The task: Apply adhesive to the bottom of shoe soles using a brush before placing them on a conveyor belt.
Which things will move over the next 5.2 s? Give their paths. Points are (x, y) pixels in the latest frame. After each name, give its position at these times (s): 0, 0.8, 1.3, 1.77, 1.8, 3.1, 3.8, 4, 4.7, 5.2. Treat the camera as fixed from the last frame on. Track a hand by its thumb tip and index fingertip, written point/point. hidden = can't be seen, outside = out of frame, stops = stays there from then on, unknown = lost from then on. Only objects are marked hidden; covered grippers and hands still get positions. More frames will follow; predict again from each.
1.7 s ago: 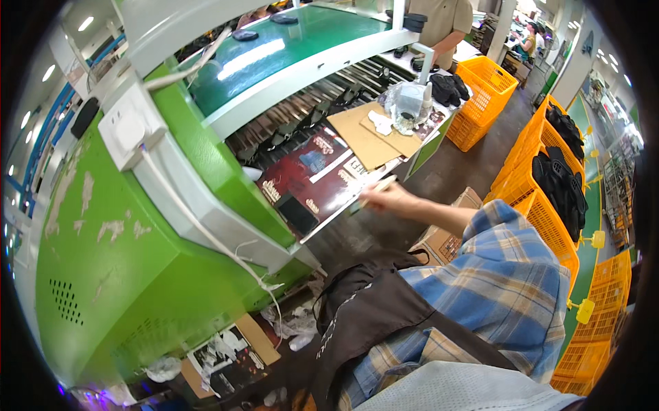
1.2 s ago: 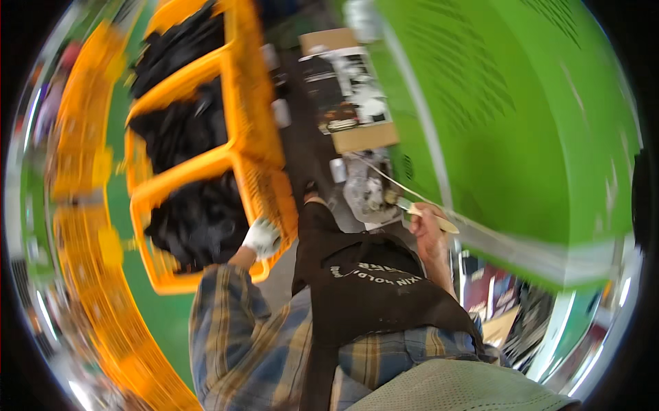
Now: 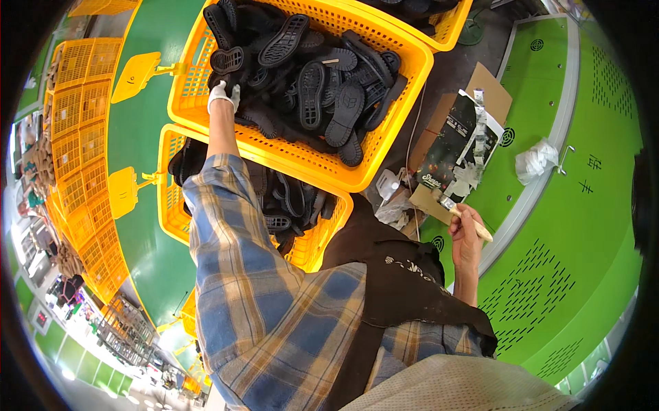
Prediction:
wooden-handled glue brush: (463, 217) (450, 199) (448, 203) (455, 213) (454, 212) (447, 245) (364, 369) (348, 373) (354, 379) (361, 382)
stack of black shoe soles: (229, 62) (237, 49) (256, 50) (306, 47) (311, 53) (338, 57) (400, 379) (391, 381) (410, 376) (409, 372)
black rubber shoe sole: hidden hidden hidden hidden hidden hidden hidden (386, 357) (409, 356) (409, 352)
left hand: (216, 82)/(223, 83) (238, 43)/(250, 47) (258, 58)/(259, 53) (309, 56)/(279, 41) (313, 60)/(284, 46) (327, 74)/(327, 47) (391, 351)/(407, 350) (389, 361)/(394, 355) (409, 355)/(430, 356) (410, 355)/(419, 348)
right hand: (466, 212)/(459, 206) (451, 194)/(444, 191) (450, 200)/(445, 196) (455, 208)/(450, 204) (455, 208)/(450, 204) (446, 240)/(443, 234) (367, 370)/(368, 365) (350, 374)/(351, 371) (355, 380)/(356, 377) (364, 382)/(364, 381)

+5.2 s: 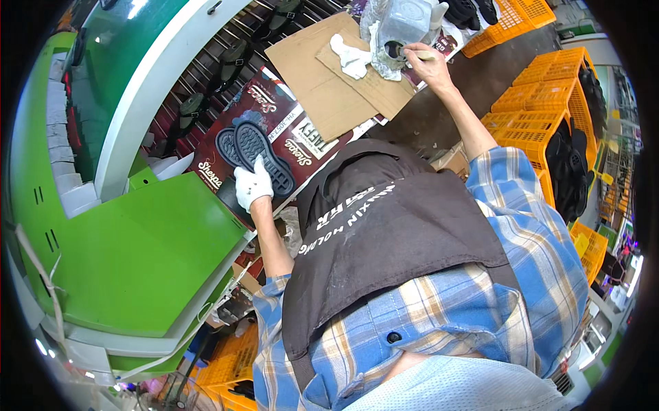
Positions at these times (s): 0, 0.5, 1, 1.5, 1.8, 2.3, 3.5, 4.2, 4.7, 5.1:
wooden-handled glue brush: (414, 53) (415, 50) (427, 70) (419, 55) (387, 61) (372, 106) (377, 58) (393, 77) (396, 59) (350, 77)
stack of black shoe soles: (253, 156) (267, 148) stops
black rubber shoe sole: (264, 158) (263, 124) (320, 83) (354, 85) (355, 94) (322, 86) (267, 100) (295, 117) (280, 100) (289, 105)
left hand: (260, 156)/(243, 171) (252, 131)/(263, 118) (288, 90)/(320, 72) (316, 91)/(357, 78) (312, 98)/(356, 86) (272, 92)/(315, 72) (323, 97)/(264, 68) (330, 120)/(312, 101) (324, 90)/(290, 70) (339, 92)/(313, 76)
right hand: (405, 52)/(405, 49) (406, 47)/(405, 49) (417, 63)/(414, 62) (429, 50)/(411, 44) (392, 55)/(374, 53) (371, 99)/(354, 103) (395, 52)/(369, 51) (402, 69)/(379, 73) (409, 55)/(379, 55) (339, 81)/(332, 68)

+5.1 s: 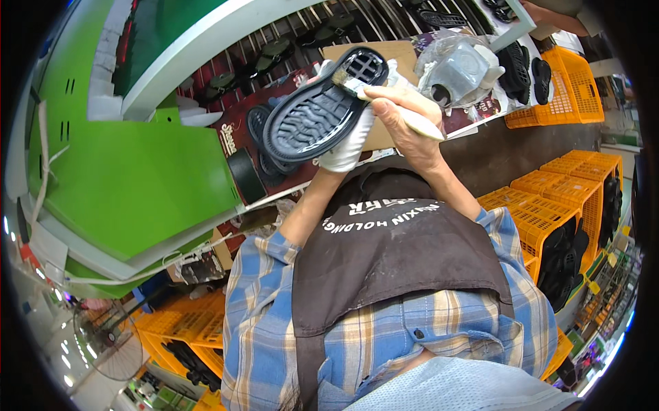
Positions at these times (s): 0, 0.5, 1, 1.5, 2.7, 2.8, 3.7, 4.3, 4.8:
wooden-handled glue brush: (383, 103) (343, 125) (381, 118) (399, 81) (404, 87) (403, 89) (405, 103) (399, 108) (368, 149)
black rubber shoe sole: (323, 106) (341, 107) (342, 125) (342, 136) (312, 132) (313, 134) (306, 91) (345, 133) (322, 127)
left hand: (372, 112)/(355, 89) (386, 128)/(377, 115) (332, 123)/(354, 114) (309, 108)/(350, 116) (336, 123)/(331, 91) (329, 124)/(326, 93) (340, 115)/(335, 84) (312, 119)/(343, 121) (295, 124)/(327, 119)
right hand: (372, 103)/(370, 89) (336, 126)/(331, 122) (394, 114)/(381, 110) (397, 90)/(388, 85) (390, 85)/(392, 95) (387, 86)/(389, 95) (416, 87)/(402, 95) (389, 113)/(384, 102) (366, 149)/(356, 142)

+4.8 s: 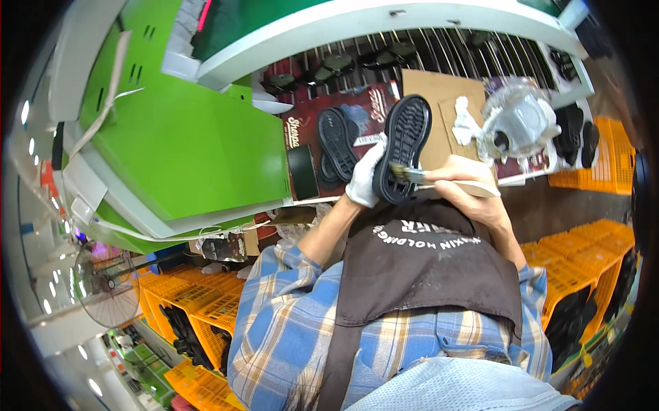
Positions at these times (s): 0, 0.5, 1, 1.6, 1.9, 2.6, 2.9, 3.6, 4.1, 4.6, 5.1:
wooden-handled glue brush: (443, 182) (463, 153) (474, 162) (501, 171) (500, 170) (515, 152) (513, 173) (506, 154) (466, 175) (450, 184) (509, 146)
black rubber shoe sole: (403, 149) (217, 24) (211, 19) hidden hidden hidden hidden hidden hidden hidden hidden
black rubber shoe sole: (338, 144) (338, 144) (338, 144) (338, 144) (345, 133) (365, 124) (430, 119) (473, 163) (457, 145) (444, 183) (440, 130)
left hand: (378, 139)/(408, 143) (173, 89)/(185, 76) (219, 32)/(185, 39) (340, 94)/(307, 77) (362, 158)/(321, 138) (334, 139)/(363, 127) (395, 114)/(418, 111) (430, 135)/(462, 153) (422, 114)/(447, 123) (443, 148)/(452, 170) (424, 128)/(435, 118)
right hand: (441, 181)/(435, 173) (453, 153)/(444, 146) (474, 159)/(467, 155) (502, 168)/(499, 161) (500, 166)/(497, 160) (508, 144)/(507, 146) (511, 165)/(510, 163) (513, 156)/(506, 144) (474, 172)/(461, 164) (463, 192)/(450, 180) (515, 162)/(504, 152)

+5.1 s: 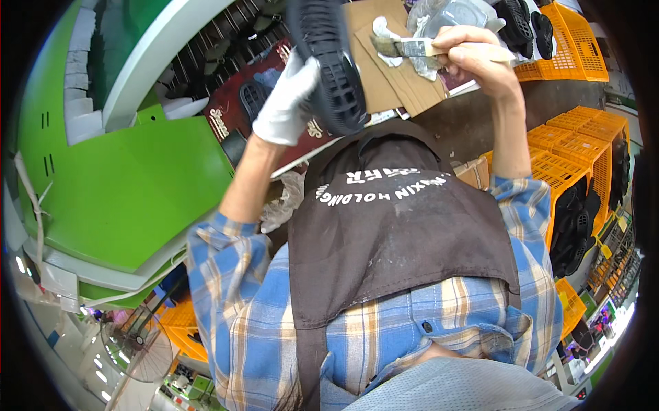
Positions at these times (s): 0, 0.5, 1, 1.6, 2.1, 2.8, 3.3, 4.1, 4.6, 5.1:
wooden-handled glue brush: (438, 48) (367, 82) (373, 65) (409, 38) (399, 82) (399, 87) (398, 61) (398, 64) (403, 75) (446, 71)
black rubber shoe sole: (326, 62) (323, 71) (365, 104) (338, 100) (296, 62) (316, 98) (305, 60) (217, 63) (98, 73) (98, 73)
black rubber shoe sole: (253, 101) (253, 101) (253, 101) (253, 101) (253, 101) (253, 101) (253, 101) (253, 101) (253, 101) (270, 117)
left hand: (322, 66)/(336, 49) (364, 86)/(366, 87) (373, 147)/(379, 101) (306, 78)/(344, 79) (293, 69)/(298, 45) (314, 71)/(300, 44) (341, 94)/(333, 64) (164, 74)/(211, 43) (151, 93)/(155, 89) (271, 89)/(233, 83)
right hand: (451, 64)/(434, 57) (363, 76)/(353, 71) (370, 71)/(362, 72) (400, 47)/(388, 38) (390, 82)/(379, 79) (382, 81)/(375, 87) (409, 47)/(386, 53) (402, 77)/(386, 67) (403, 78)/(391, 72) (440, 69)/(432, 62)

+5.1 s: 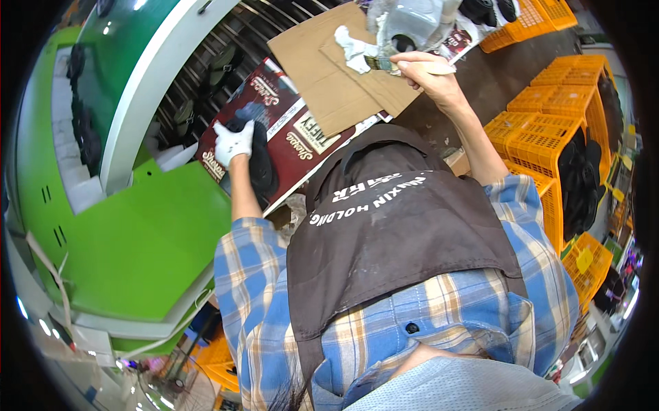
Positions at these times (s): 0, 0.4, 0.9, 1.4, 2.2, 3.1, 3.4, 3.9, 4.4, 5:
wooden-handled glue brush: (412, 66) (425, 46) (430, 62) (430, 69) (353, 123) (380, 66) (331, 106) (338, 82) (365, 44) (369, 88)
black rubber shoe sole: (253, 154) (186, 106) (239, 109) (336, 92) (325, 107) (256, 102) (295, 95) (340, 116) (311, 118) (270, 87)
left hand: (253, 122)/(216, 124) (159, 177)/(166, 152) (211, 149)/(246, 107) (296, 100)/(346, 91) (268, 78)/(324, 74) (325, 91)/(261, 53) (344, 97)/(311, 72) (361, 159)/(360, 115) (267, 107)/(312, 97) (253, 89)/(257, 62)
right hand: (404, 65)/(396, 60) (417, 42)/(418, 41) (422, 55)/(421, 54) (443, 65)/(426, 57) (355, 118)/(340, 118) (386, 61)/(370, 55) (322, 105)/(313, 97) (339, 90)/(329, 90) (364, 59)/(347, 52) (360, 87)/(349, 85)

